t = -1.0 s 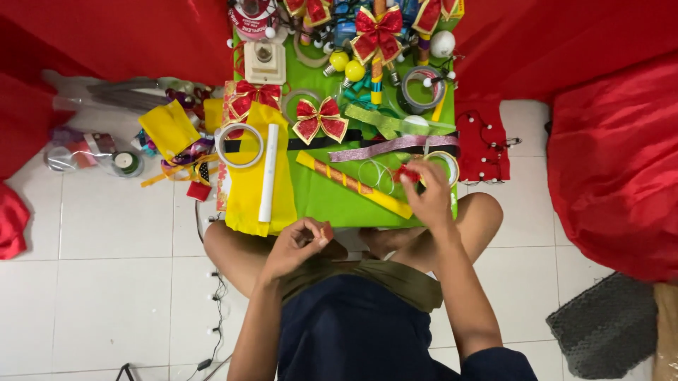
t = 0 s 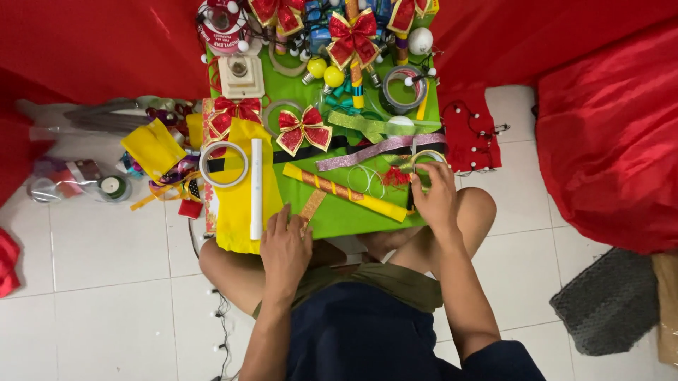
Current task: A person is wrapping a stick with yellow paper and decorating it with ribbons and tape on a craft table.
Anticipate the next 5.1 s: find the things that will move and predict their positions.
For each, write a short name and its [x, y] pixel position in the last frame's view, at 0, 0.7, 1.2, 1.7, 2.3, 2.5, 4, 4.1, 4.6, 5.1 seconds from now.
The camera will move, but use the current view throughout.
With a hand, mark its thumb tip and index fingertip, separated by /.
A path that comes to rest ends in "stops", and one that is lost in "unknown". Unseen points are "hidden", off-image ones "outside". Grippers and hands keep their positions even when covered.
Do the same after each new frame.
short green glitter ribbon: [371, 133] [371, 133] [371, 133] [380, 150] [364, 137] [358, 139] [338, 154] stops
long green glitter ribbon: [383, 126] [383, 126] [383, 126] [383, 126] [383, 126] [383, 126] [383, 126] [383, 126] [383, 126] [363, 114]
left hand: [308, 229]/[299, 226] [392, 166]/[408, 156] [401, 163]/[406, 160] [393, 159]/[397, 154] [370, 143]/[369, 141] [364, 142]/[364, 142] [298, 191]/[280, 169] [306, 217]/[304, 209] [347, 238]/[351, 232] [347, 224]/[353, 220]
right hand: [416, 176]/[417, 166] [429, 186]/[429, 177] [422, 181]/[421, 173] [397, 168]/[406, 159] [398, 167]/[400, 168] [395, 170]/[401, 160] [380, 218]/[382, 206] [378, 216]/[380, 204] [363, 151]/[359, 140] [353, 125]/[351, 118]

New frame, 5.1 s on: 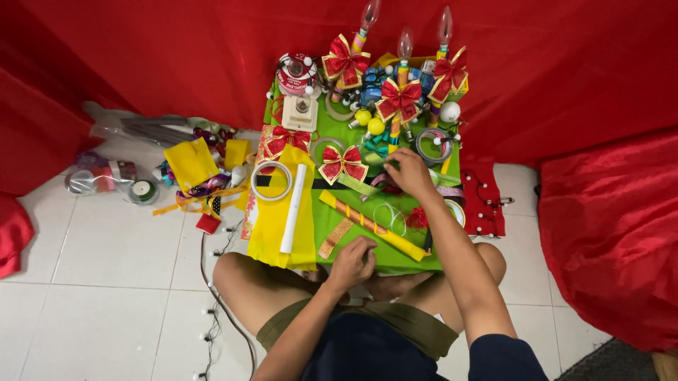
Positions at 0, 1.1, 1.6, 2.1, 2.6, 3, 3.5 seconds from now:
pink glitter ribbon: [408, 186] [407, 183] [419, 182] [427, 178] [419, 182] [424, 180] [431, 186]
long green glitter ribbon: [394, 160] [411, 169] stops
left hand: [371, 252]/[377, 247] [371, 253]/[376, 249] [373, 252]/[379, 249] [375, 251]/[381, 248] [381, 253]/[388, 247] [426, 201]/[437, 191] [427, 190]/[430, 185]
right hand: [387, 167]/[387, 160] [398, 198]/[395, 191] [389, 198]/[392, 175] [401, 202]/[395, 191] [468, 193]/[473, 191] [462, 190]/[464, 189] [464, 189]/[467, 187]

